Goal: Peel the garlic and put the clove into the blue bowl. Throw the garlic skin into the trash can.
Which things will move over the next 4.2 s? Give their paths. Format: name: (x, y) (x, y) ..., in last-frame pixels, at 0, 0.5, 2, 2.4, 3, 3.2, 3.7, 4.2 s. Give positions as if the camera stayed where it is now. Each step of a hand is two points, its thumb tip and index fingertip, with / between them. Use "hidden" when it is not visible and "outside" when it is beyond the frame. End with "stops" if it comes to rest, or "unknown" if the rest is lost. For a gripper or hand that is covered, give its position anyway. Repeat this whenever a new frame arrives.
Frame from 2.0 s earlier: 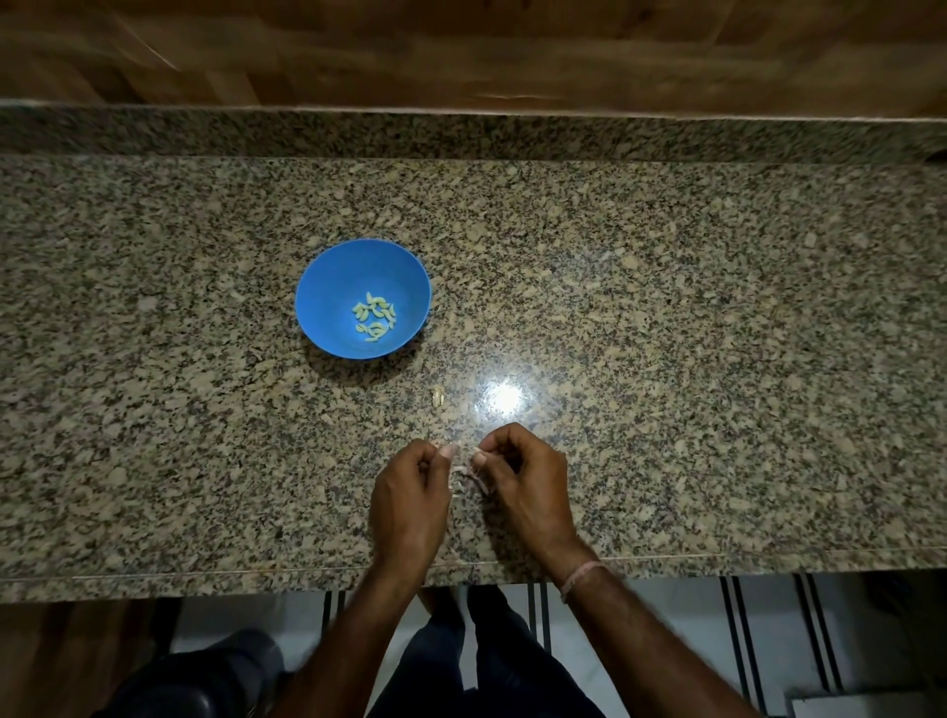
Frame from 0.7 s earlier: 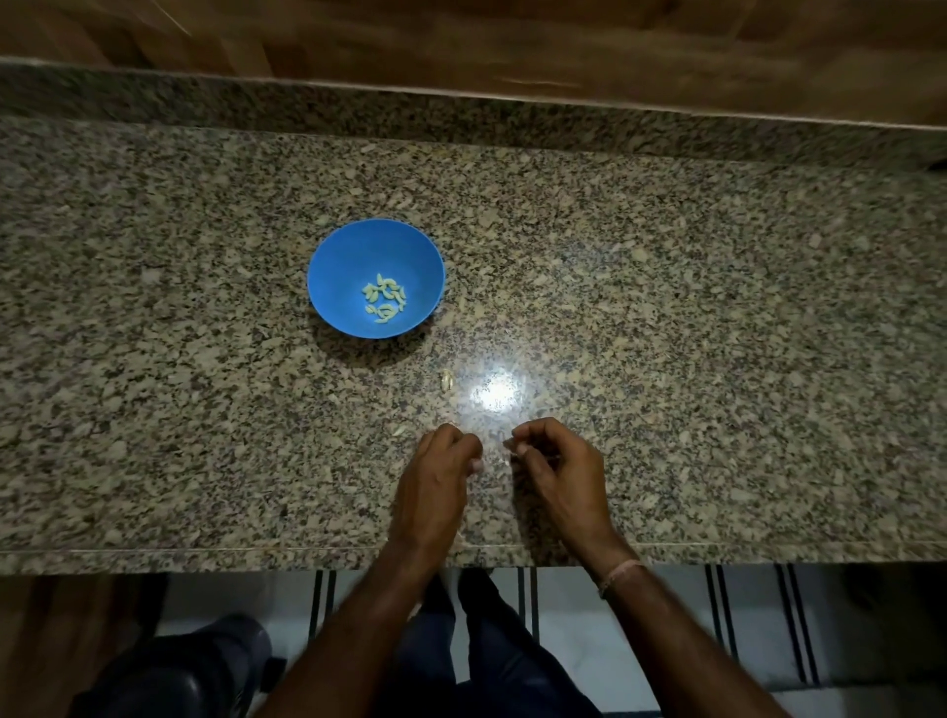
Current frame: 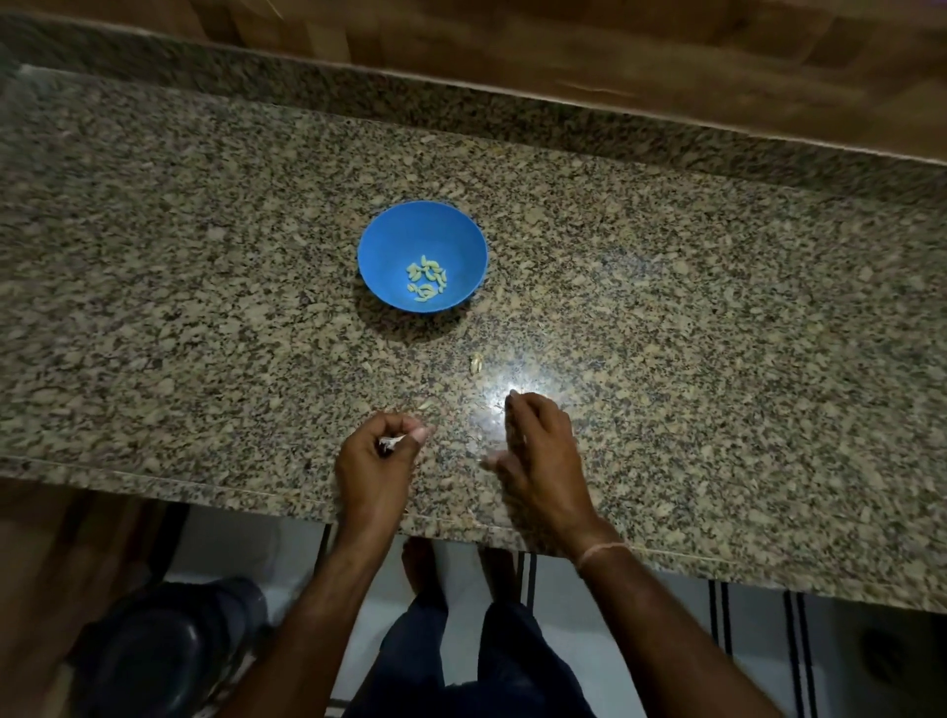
small garlic clove: (425, 404) (425, 404) hidden hidden hidden hidden hidden (414, 386)
papery garlic skin: (391, 443) (399, 466) hidden hidden hidden hidden hidden hidden
left hand: (421, 429)/(418, 431) (428, 450)/(428, 451) outside (119, 685)/(152, 669) outside (18, 717)/(7, 680) (357, 452)/(347, 427) (415, 407)/(421, 405)
right hand: (493, 449)/(512, 395) (477, 437)/(474, 435) (131, 717)/outside (145, 659)/(143, 670) outside outside/(2, 708) (419, 440)/(415, 413) (494, 393)/(498, 349)

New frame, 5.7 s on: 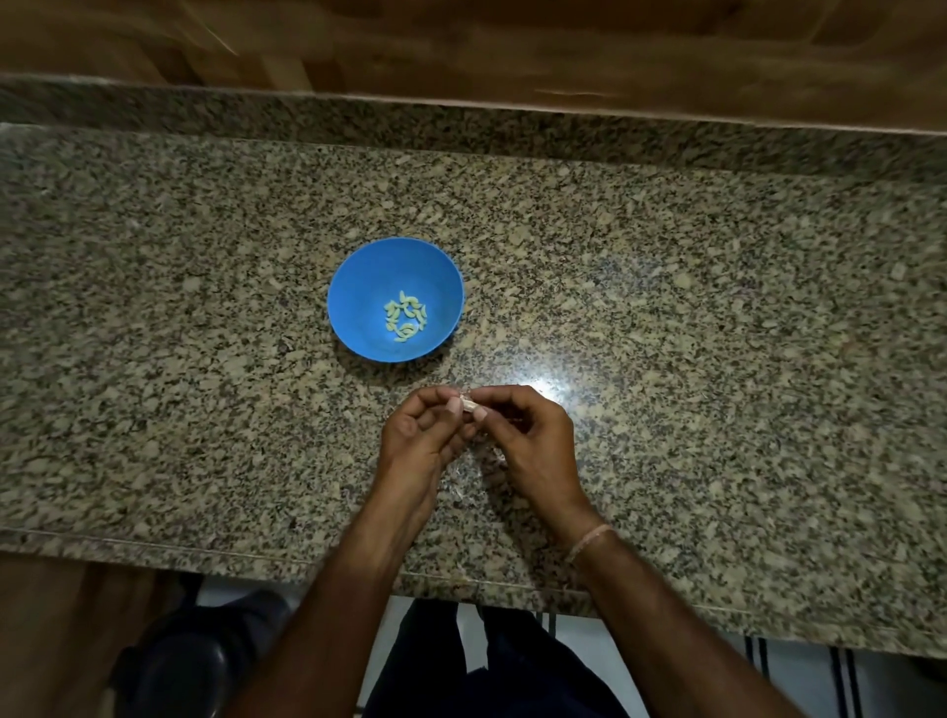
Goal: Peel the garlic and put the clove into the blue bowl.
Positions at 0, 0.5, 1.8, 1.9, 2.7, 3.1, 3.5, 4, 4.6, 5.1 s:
small garlic clove: (472, 406) (468, 412) (468, 425) (472, 424) hidden hidden (467, 498) (470, 493) (478, 489) (484, 494)
slender garlic clove: (468, 403) (464, 409) (462, 424) stops
slender garlic clove: (463, 401) (459, 410) (459, 425) (463, 424) (454, 419) stops
left hand: (460, 404)/(458, 396) (459, 413)/(462, 398) (461, 424)/(467, 411) (463, 422)/(468, 410) (438, 458)/(428, 449) (462, 481)/(460, 473) (461, 493)/(467, 503) (460, 487)/(461, 493) (464, 481)/(463, 502) (473, 487)/(476, 494)
right hand: (481, 411)/(479, 396) (471, 417)/(473, 412) (468, 421)/(467, 436) (472, 420)/(470, 435) (501, 475)/(505, 492) (493, 486)/(490, 497) (472, 502)/(471, 503) (474, 493)/(465, 507) (487, 480)/(488, 511) (491, 481)/(494, 509)

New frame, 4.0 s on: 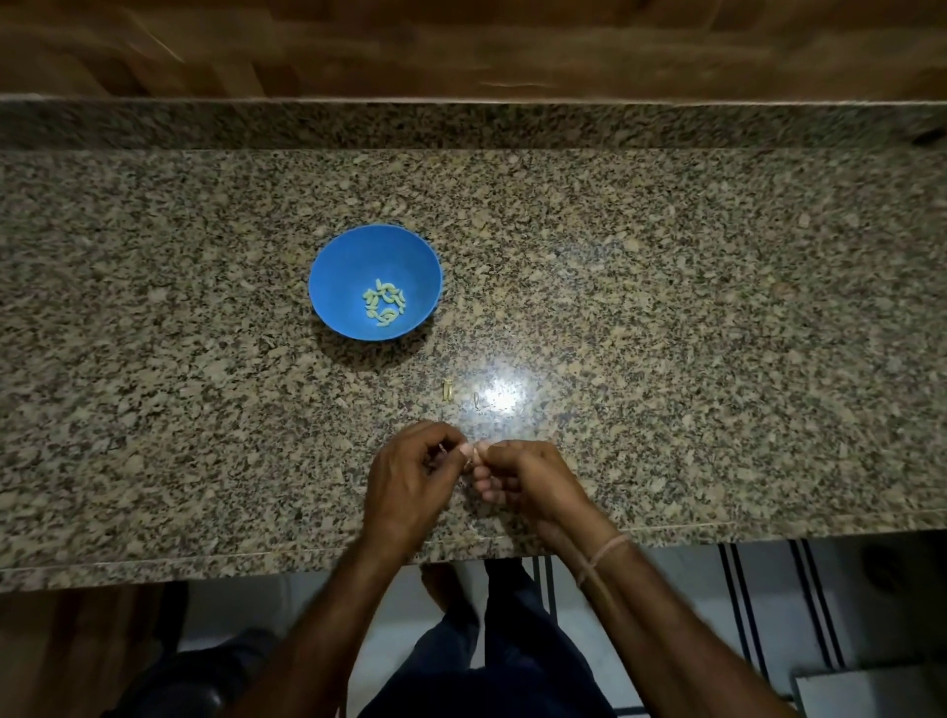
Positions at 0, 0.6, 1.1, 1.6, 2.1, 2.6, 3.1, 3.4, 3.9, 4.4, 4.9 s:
small garlic clove: (473, 450) (481, 446) (487, 449) (486, 448) (487, 442) (479, 430) (477, 430) (462, 428) (472, 427) (483, 425) (481, 431)
left hand: (464, 445)/(466, 450) (466, 441)/(468, 460) (476, 444)/(479, 450) (472, 443)/(484, 468) (473, 434)/(483, 464) (471, 424)/(474, 431) (466, 420)/(477, 453) (459, 418)/(467, 449) (460, 413)/(470, 453) (475, 425)/(479, 429) (474, 432)/(480, 435)
right hand: (477, 451)/(471, 465) (487, 438)/(494, 462) (491, 438)/(499, 461) (498, 437)/(499, 461) (500, 431)/(503, 454) (485, 426)/(485, 449) (483, 432)/(495, 448) (493, 438)/(498, 452) (481, 426)/(477, 435) (491, 424)/(489, 429) (490, 428)/(488, 431)

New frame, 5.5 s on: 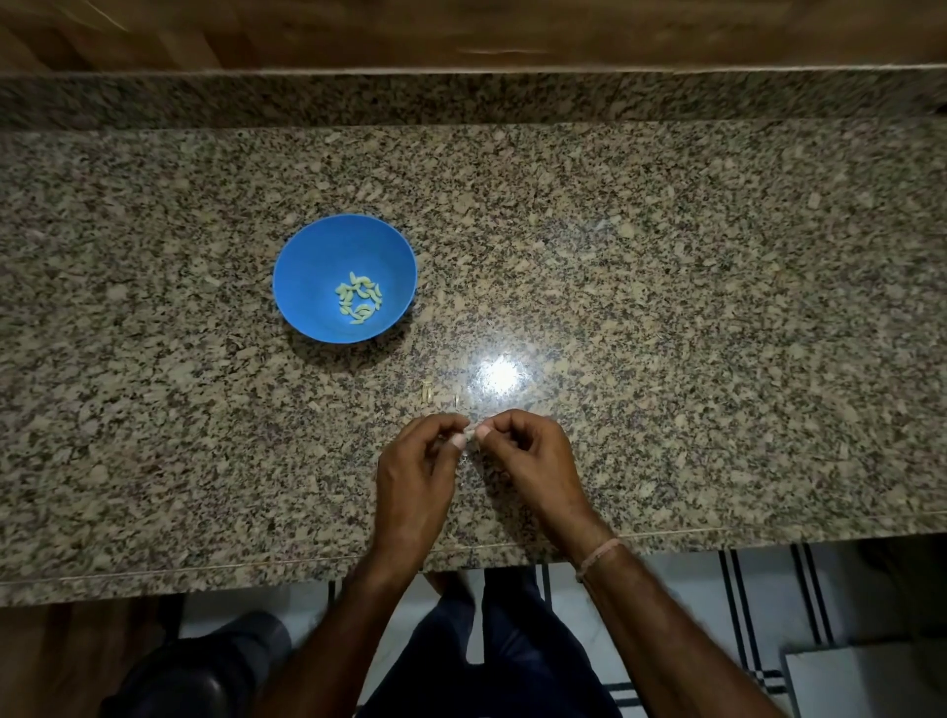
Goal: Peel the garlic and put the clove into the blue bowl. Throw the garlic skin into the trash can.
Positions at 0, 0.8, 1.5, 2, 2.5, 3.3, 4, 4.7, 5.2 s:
small garlic clove: (471, 432) (471, 435) (369, 402) hidden hidden hidden hidden hidden hidden
papery garlic skin: hidden hidden (444, 472) (489, 457) (405, 462) (409, 495) (419, 492) outside hidden
left hand: (455, 439)/(466, 427) (465, 435)/(468, 426) (435, 464)/(419, 443) (484, 448)/(470, 425) (415, 456)/(422, 458) (427, 480)/(431, 481) (438, 477)/(440, 480) (193, 714)/outside outside
right hand: (479, 428)/(477, 436) (480, 427)/(477, 444) (506, 435)/(497, 417) (517, 444)/(508, 415) (455, 433)/(464, 381) (490, 449)/(482, 462) (475, 475)/(474, 473) (226, 667)/(212, 693) outside

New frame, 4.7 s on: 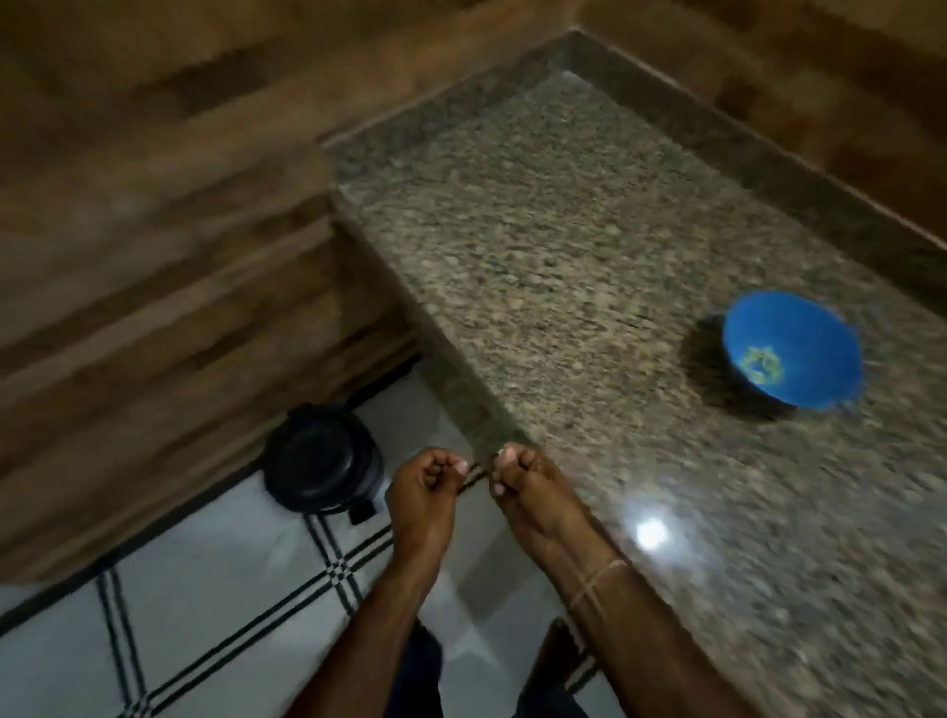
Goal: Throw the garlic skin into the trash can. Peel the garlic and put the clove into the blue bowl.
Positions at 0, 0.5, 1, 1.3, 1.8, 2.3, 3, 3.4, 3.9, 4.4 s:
small garlic clove: hidden hidden hidden hidden hidden hidden (710, 430) (799, 349) hidden hidden
slender garlic clove: (752, 477) (752, 477) (752, 477) (752, 477) (752, 477) (752, 477) (752, 477) (752, 477) (753, 469) (782, 486)
slender garlic clove: (748, 472) (748, 472) (748, 472) (748, 472) (748, 472) (748, 472) (748, 472) (748, 472) (753, 465) (788, 481)
left hand: (463, 465)/(465, 470) (232, 484)/(230, 482) (295, 484)/(291, 484) (302, 451)/(312, 456) (313, 424)/(310, 409) (601, 452)/(609, 425) (689, 461)/(702, 466) (788, 350)/(802, 338) (770, 473)/(777, 470) (796, 483)/(800, 474)
right hand: (499, 465)/(502, 468) (311, 458)/(304, 452) (323, 475)/(319, 476) (309, 455)/(310, 465) (326, 418)/(322, 409) (641, 461)/(640, 440) (775, 500)/(788, 475) (781, 493)/(794, 471) (803, 506)/(811, 483) (807, 493)/(813, 482)

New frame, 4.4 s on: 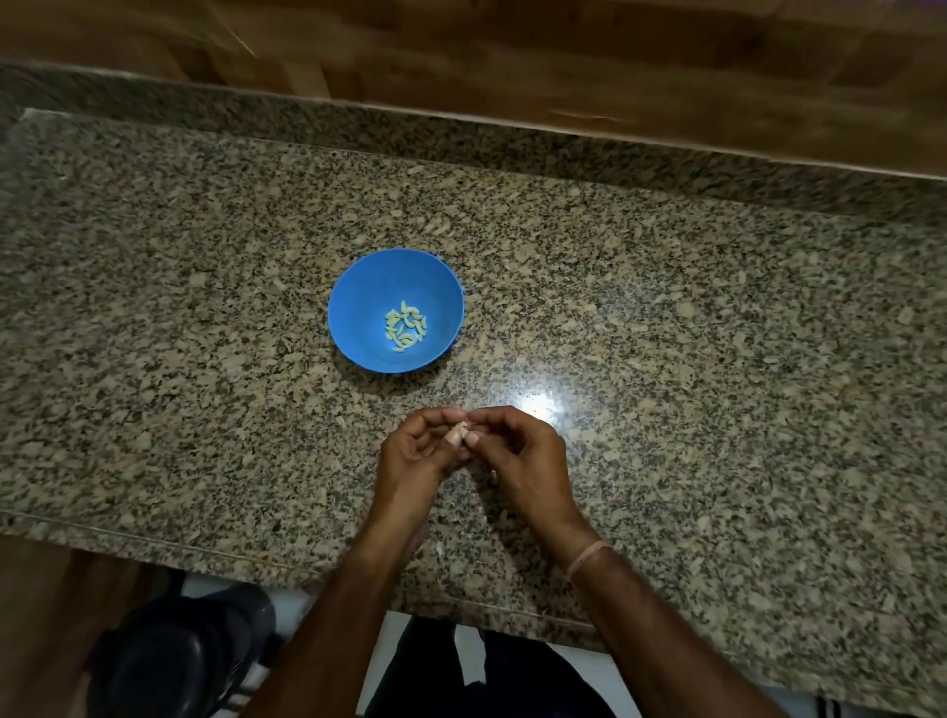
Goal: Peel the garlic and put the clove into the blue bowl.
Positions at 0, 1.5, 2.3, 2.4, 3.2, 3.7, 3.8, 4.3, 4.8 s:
slender garlic clove: (466, 431) hidden (471, 498) stops
slender garlic clove: (460, 431) (432, 435) stops
left hand: (461, 432)/(462, 420) (443, 478)/(431, 469) (459, 492)/(456, 502) (456, 495)/(454, 501) (450, 490)/(451, 503) (458, 504)/(464, 503) (457, 500)/(461, 504) (463, 489)/(468, 498) (449, 485)/(453, 515)
right hand: (471, 436)/(472, 421) (503, 504)/(501, 517) (472, 502)/(477, 512) (475, 501)/(476, 519) (485, 492)/(484, 526) (486, 485)/(491, 518) stops

